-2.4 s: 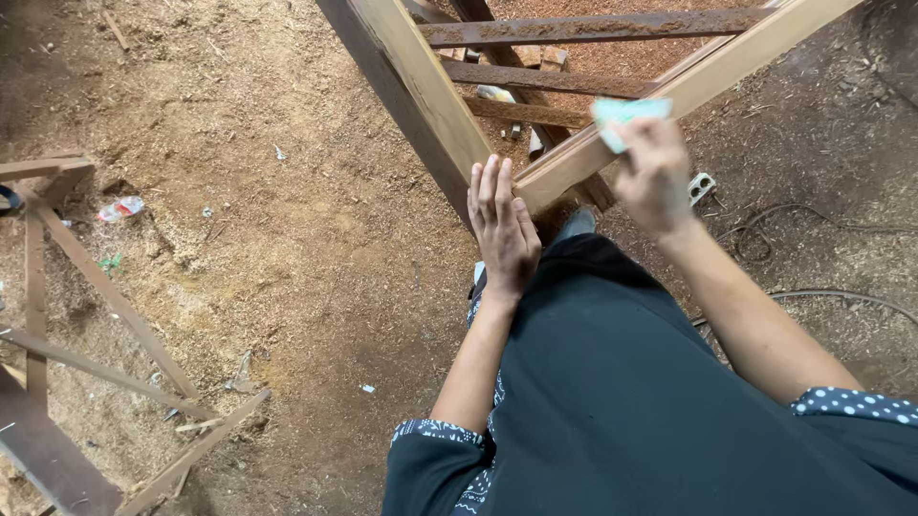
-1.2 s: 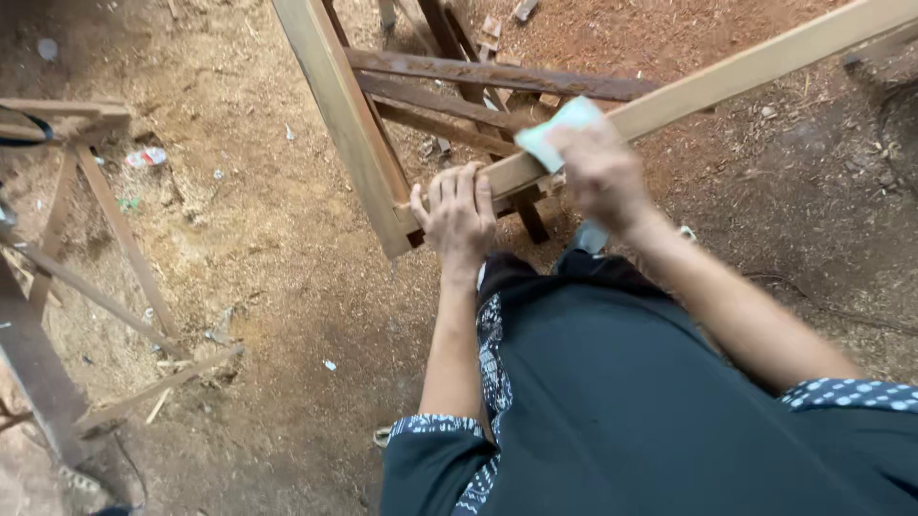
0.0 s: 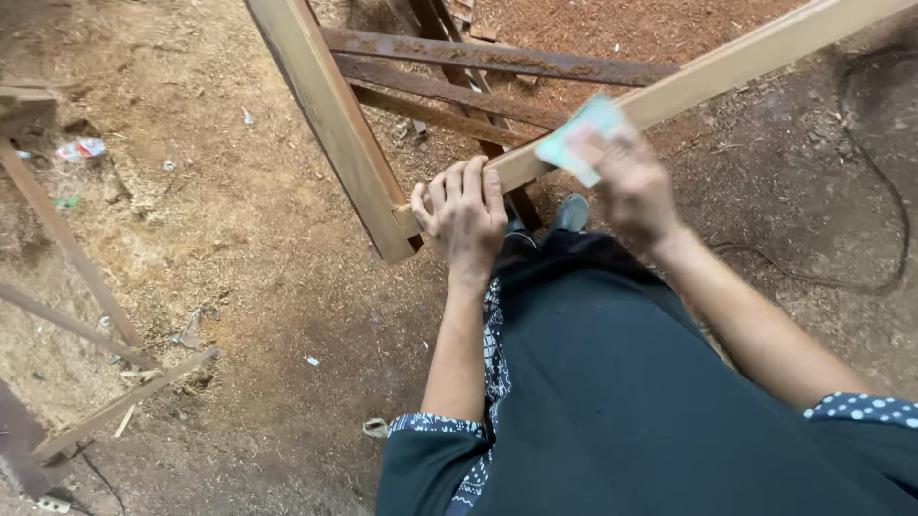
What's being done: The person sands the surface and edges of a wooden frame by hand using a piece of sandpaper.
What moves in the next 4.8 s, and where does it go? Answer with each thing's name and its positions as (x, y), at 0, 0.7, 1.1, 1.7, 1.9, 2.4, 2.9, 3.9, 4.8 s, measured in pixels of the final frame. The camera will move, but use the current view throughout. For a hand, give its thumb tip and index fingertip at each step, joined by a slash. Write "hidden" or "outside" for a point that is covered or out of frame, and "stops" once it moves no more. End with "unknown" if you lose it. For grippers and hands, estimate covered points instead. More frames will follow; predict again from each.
light green sandpaper: (584, 139) (506, 164) (476, 176) (570, 148) (661, 93) (702, 84) (748, 68) (779, 35) (716, 69)
left hand: (491, 171)/(482, 157) (482, 206)/(468, 191) (428, 207)/(420, 200) (508, 184)/(497, 153) (507, 185)/(499, 152) (569, 160)/(563, 120) (602, 134)/(577, 111) (606, 131)/(583, 113) (602, 124)/(578, 110)
right hand: (594, 168)/(572, 150) (527, 196)/(510, 168) (498, 206)/(468, 180) (586, 177)/(568, 146) (637, 137)/(628, 110) (702, 126)/(695, 87) (756, 109)/(741, 75) (765, 83)/(759, 35) (720, 112)/(708, 72)

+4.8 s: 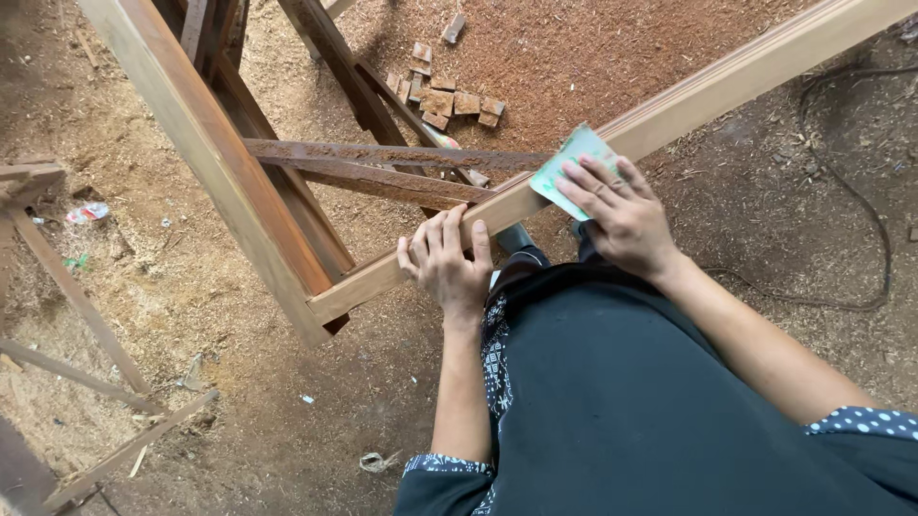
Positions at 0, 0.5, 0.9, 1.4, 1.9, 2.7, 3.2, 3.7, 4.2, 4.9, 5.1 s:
light green sandpaper: (575, 171) (613, 146) (517, 206) (511, 196) (440, 233) (436, 257) (457, 240) (575, 173) (674, 113) (603, 156) (607, 164)
left hand: (480, 223)/(462, 209) (493, 226)/(469, 208) (478, 232)/(461, 205) (460, 247)/(437, 219) (403, 288)/(379, 263) (387, 303)/(363, 265) (390, 305)/(364, 266) (460, 281)/(426, 238) (569, 210)/(535, 169) (539, 226)/(513, 186) (561, 228)/(520, 183)
right hand: (587, 205)/(566, 176) (607, 193)/(589, 155) (530, 241)/(508, 209) (526, 235)/(492, 203) (451, 273)/(424, 239) (436, 283)/(427, 253) (455, 268)/(440, 241) (556, 204)/(544, 173) (647, 155)/(647, 112) (610, 199)/(585, 158) (592, 206)/(584, 165)

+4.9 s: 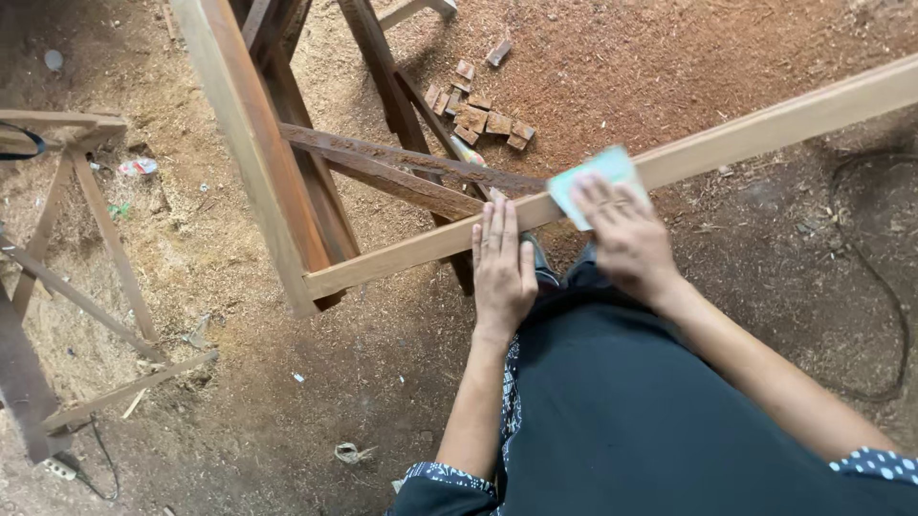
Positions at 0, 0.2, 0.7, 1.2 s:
light green sandpaper: (597, 186) (598, 194) (637, 171) (584, 178)
left hand: (527, 242)/(507, 201) (547, 248)/(515, 199) (547, 253)/(517, 198) (526, 237)/(514, 193)
right hand: (598, 228)/(579, 186) (579, 232)/(576, 192) (597, 207)/(597, 175) (575, 207)/(567, 183)

